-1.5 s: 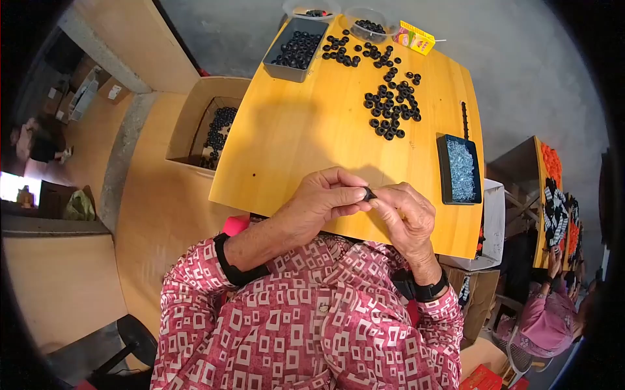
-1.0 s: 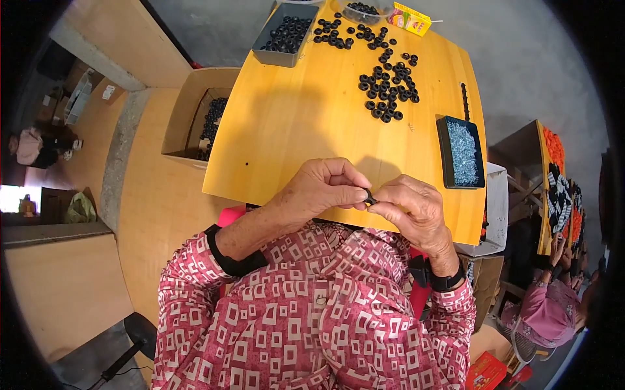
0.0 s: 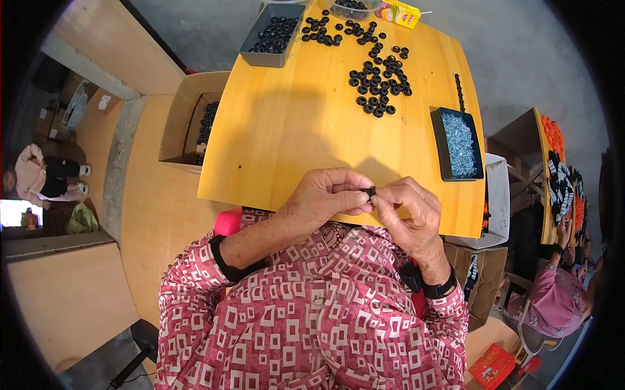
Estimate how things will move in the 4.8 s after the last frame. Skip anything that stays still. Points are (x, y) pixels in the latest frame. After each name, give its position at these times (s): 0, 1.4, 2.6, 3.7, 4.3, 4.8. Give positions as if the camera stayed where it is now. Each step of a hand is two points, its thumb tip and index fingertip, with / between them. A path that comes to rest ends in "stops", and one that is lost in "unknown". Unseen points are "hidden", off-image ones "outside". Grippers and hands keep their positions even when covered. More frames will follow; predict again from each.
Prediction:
small black plastic wheel: (367, 194) (369, 190) (369, 194) (375, 201) (381, 201) (379, 205)
small black plastic axle piece: (373, 190) (373, 185) (375, 193) hidden (385, 199) hidden
left hand: (363, 196)/(370, 188) (365, 188)/(370, 188) (365, 197)/(366, 182) (373, 205)/(378, 201) stops
right hand: (378, 200)/(383, 197) (375, 201)/(382, 179) (381, 202)/(380, 188) (384, 214)/(389, 192) (380, 215)/(389, 196) (384, 213)/(394, 198)

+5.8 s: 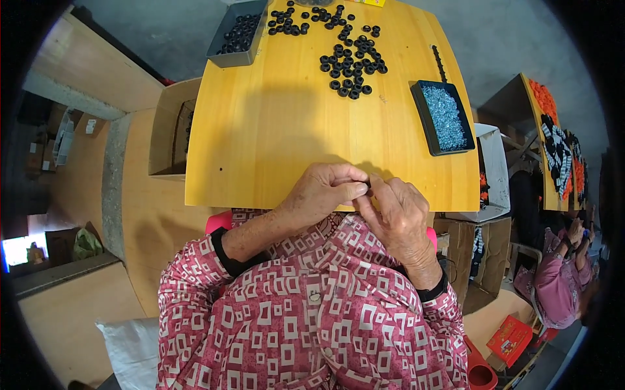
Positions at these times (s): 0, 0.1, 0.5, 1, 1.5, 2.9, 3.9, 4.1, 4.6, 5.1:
left hand: (362, 188)/(369, 186) (362, 187)/(369, 186) (362, 184)/(370, 183) (359, 190)/(364, 184) (358, 192)/(362, 189) (358, 183)/(363, 150) (360, 195)/(363, 161) (361, 192)/(363, 163) (365, 160)/(372, 151) (357, 192)/(358, 187)
right hand: (367, 195)/(375, 180) (367, 196)/(375, 177) (364, 193)/(375, 171) (366, 196)/(377, 179) (364, 199)/(376, 191) (364, 189)/(379, 193) (364, 195)/(380, 200) (363, 194)/(380, 200) (359, 190)/(372, 188) (363, 192)/(379, 199)

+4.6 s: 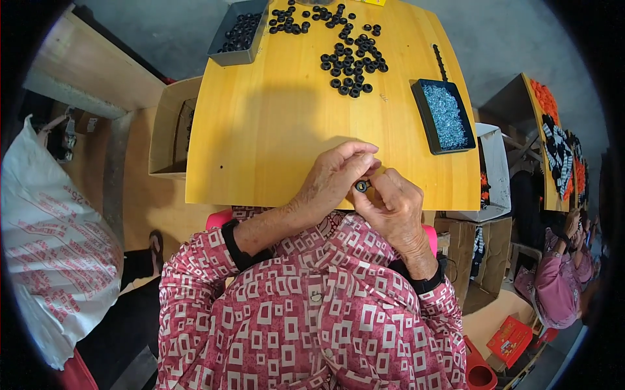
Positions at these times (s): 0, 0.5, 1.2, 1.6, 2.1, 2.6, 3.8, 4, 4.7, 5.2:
small black plastic wheel: (361, 185) (364, 185) (366, 179) (366, 170) (369, 173) (365, 176) (371, 176) (369, 177) (367, 174) (369, 168)
left hand: (365, 158)/(372, 149) (357, 190)/(358, 185) (361, 181)/(364, 179) (362, 170)/(365, 171) (362, 170)/(367, 169) (358, 170)/(362, 176) (358, 162)/(364, 168) (360, 172)/(364, 172) (360, 173)/(367, 169) (361, 169)/(371, 164)
right hand: (359, 188)/(372, 185) (363, 190)/(379, 197) (361, 186)/(377, 188) (359, 187)/(374, 163) (358, 180)/(374, 173) (361, 180)/(377, 172) (366, 181)/(385, 185) (365, 182)/(382, 185) (375, 179)/(375, 167) (379, 177)/(379, 162)

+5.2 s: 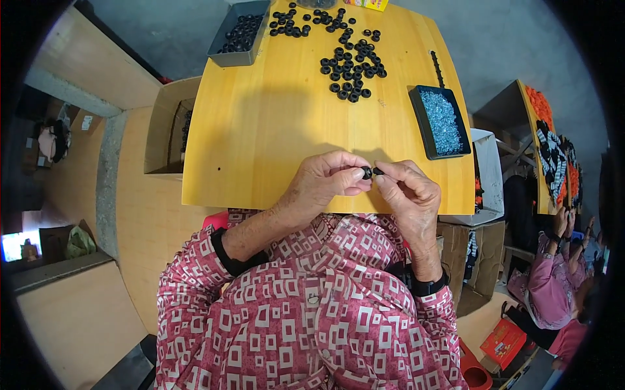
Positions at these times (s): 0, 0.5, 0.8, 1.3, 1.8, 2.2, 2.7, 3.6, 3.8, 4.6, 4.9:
small black plastic axle piece: (378, 172) (376, 173) (379, 172) (373, 173) (371, 173) (369, 174) (369, 176) (368, 178) (369, 180) (366, 168) (365, 169)
left hand: (359, 173)/(368, 168) (359, 176)/(366, 169) (360, 176)/(366, 169) (360, 177)/(366, 171) (358, 176)/(364, 171) (360, 176)/(364, 172) (359, 175)/(362, 175) (355, 179)/(357, 166) (355, 182)/(358, 167) (356, 154)/(358, 147) (355, 172)/(352, 171)
right hand: (377, 181)/(377, 167) (379, 179)/(377, 167) (383, 176)/(380, 166) (374, 179)/(373, 171) (365, 186)/(373, 167) (364, 187)/(372, 170) (359, 185)/(370, 168) (360, 188)/(373, 179) (362, 191)/(377, 188) (356, 177)/(371, 179) (354, 182)/(367, 178)

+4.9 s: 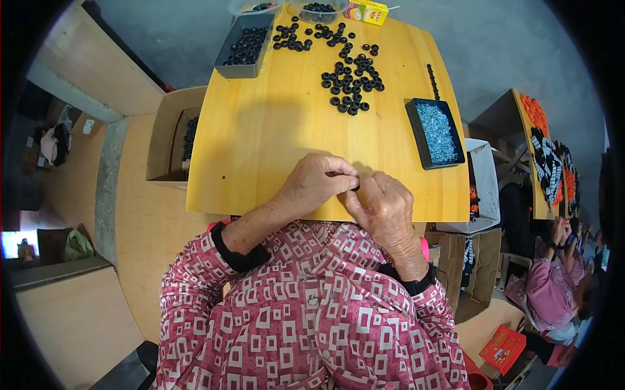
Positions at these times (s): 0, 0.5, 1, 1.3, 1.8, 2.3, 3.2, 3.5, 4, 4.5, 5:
small black plastic wheel: (355, 183) (356, 183) (355, 188) (357, 179) (360, 177) (356, 186) (352, 170) (356, 173) (361, 172) (359, 179) (353, 183)
left hand: (353, 181)/(351, 181) (353, 176)/(355, 173) (351, 191)/(349, 187) (354, 184)/(353, 181) (354, 180)/(353, 179) (353, 187)/(352, 187) (352, 172)/(355, 174) (354, 173)/(355, 174) (355, 172)/(358, 174) (353, 175)/(353, 180) (355, 169)/(358, 172)
right hand: (353, 191)/(365, 187) (353, 190)/(368, 188) (353, 194)/(365, 194) (352, 191)/(366, 192) (350, 189)/(367, 184) (353, 192)/(368, 191) (351, 184)/(361, 170) (349, 183)/(359, 165) (353, 183)/(372, 182) (355, 182)/(376, 188) (350, 185)/(367, 188)

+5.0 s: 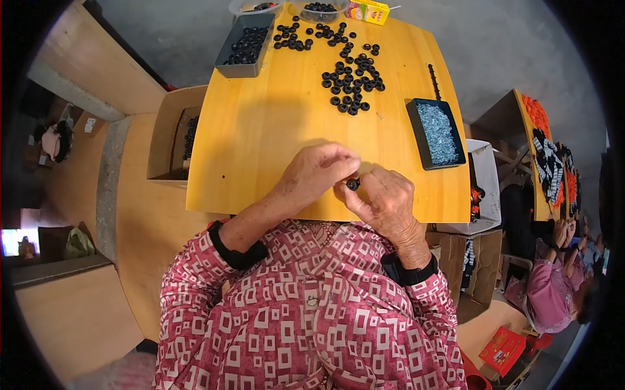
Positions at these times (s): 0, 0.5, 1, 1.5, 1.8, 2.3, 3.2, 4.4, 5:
small black plastic wheel: (353, 183) hidden hidden hidden (352, 184) (334, 184) (381, 154) (499, 249) (510, 228)
left hand: (355, 169)/(357, 172) (371, 172)/(382, 177) (366, 167)/(379, 180) (363, 157)/(382, 180) (347, 161)/(361, 172) (320, 177)/(335, 187) (377, 270)/(381, 256) (364, 199)/(366, 196) (347, 194)/(351, 189)
right hand: (349, 185)/(366, 189) (336, 204)/(341, 194) (333, 208)/(342, 201) (334, 205)/(342, 200) (349, 190)/(357, 189) (332, 189)/(345, 197) (384, 155)/(370, 164) (501, 253)/(492, 233) (511, 230)/(501, 212)

